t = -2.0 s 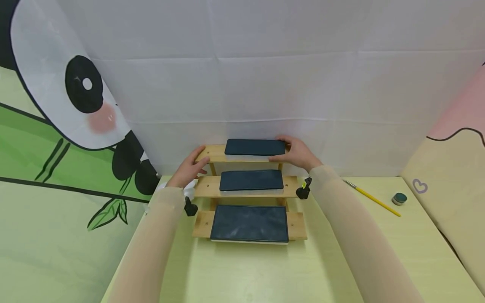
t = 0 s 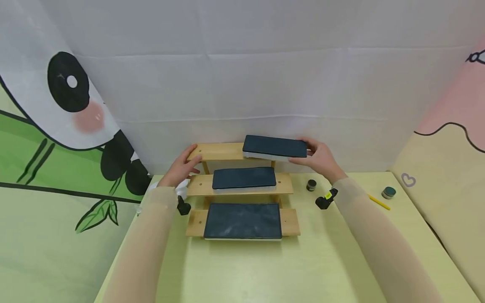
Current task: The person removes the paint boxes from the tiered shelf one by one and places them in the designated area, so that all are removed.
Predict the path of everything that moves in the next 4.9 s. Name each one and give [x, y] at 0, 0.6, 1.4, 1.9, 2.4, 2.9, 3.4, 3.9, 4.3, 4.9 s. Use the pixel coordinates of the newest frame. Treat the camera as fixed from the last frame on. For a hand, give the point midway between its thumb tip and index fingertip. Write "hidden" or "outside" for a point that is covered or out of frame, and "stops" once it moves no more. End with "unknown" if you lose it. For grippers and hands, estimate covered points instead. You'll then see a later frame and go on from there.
narrow dark-lidded paint box: [275, 147] [295, 149] [315, 157] [327, 168] [328, 189] [326, 203] [325, 207] [325, 212] stops
right hand: [285, 150] [304, 153] [326, 162] [340, 175] [342, 197] [338, 210] [336, 214] [335, 222] [337, 225] [334, 221]

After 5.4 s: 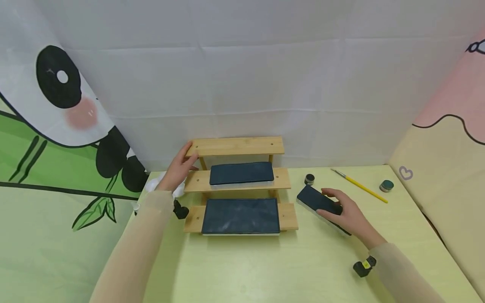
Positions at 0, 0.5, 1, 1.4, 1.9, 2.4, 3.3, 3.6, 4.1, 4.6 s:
narrow dark-lidded paint box: [242, 173] [242, 173] [242, 173] [242, 173] [242, 173] [243, 174] [246, 173] [247, 173] [252, 174] [259, 174]
left hand: [188, 148] [185, 160] [189, 172] [190, 174] stops
right hand: [312, 200] [284, 181] [266, 169] [258, 170] [253, 172] [254, 173] [257, 173] [259, 173] [262, 174] [270, 175]

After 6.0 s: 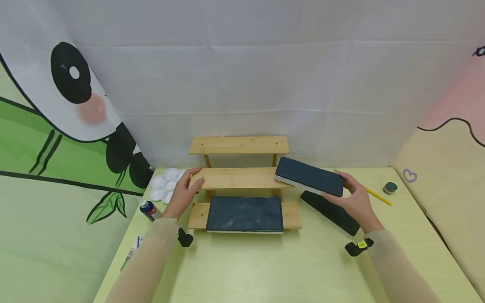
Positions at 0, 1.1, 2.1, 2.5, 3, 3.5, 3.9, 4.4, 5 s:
narrow dark-lidded paint box: [309, 178] [363, 194] [373, 207] stops
left hand: [196, 173] [196, 173] [197, 173] [196, 173] [197, 173] [196, 173] [196, 173] [189, 177] [188, 194]
right hand: [321, 183] [374, 202] [384, 216] [382, 218] [380, 222] [380, 221] [380, 214] [350, 202] [304, 204]

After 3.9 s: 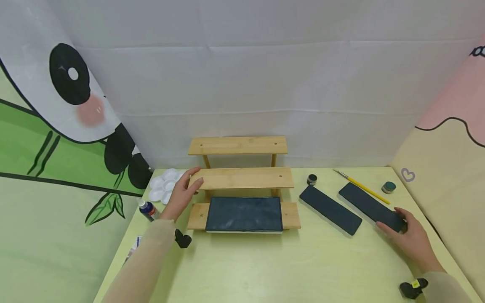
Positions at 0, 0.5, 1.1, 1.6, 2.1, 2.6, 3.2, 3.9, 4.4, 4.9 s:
left hand: [195, 173] [188, 178] [186, 195] [192, 205] [194, 208] stops
right hand: [379, 214] [349, 202] [302, 204] [279, 207] [270, 210] [267, 213] [265, 213] [265, 214] [267, 213] [269, 213]

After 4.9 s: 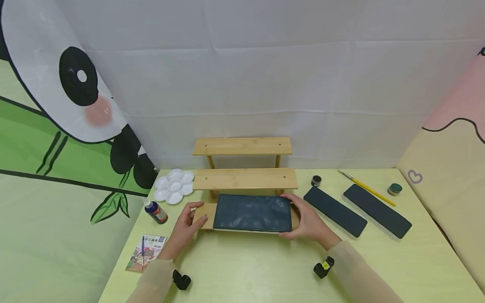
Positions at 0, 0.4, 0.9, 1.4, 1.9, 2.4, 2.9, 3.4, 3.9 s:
wide dark-lidded paint box: [253, 213] [257, 213] [261, 220] [264, 232] [267, 243] [269, 254] [267, 258] stops
right hand: [272, 214] [277, 215] [282, 222] [286, 233] [291, 243] [291, 253] [287, 255] [285, 257] [284, 259]

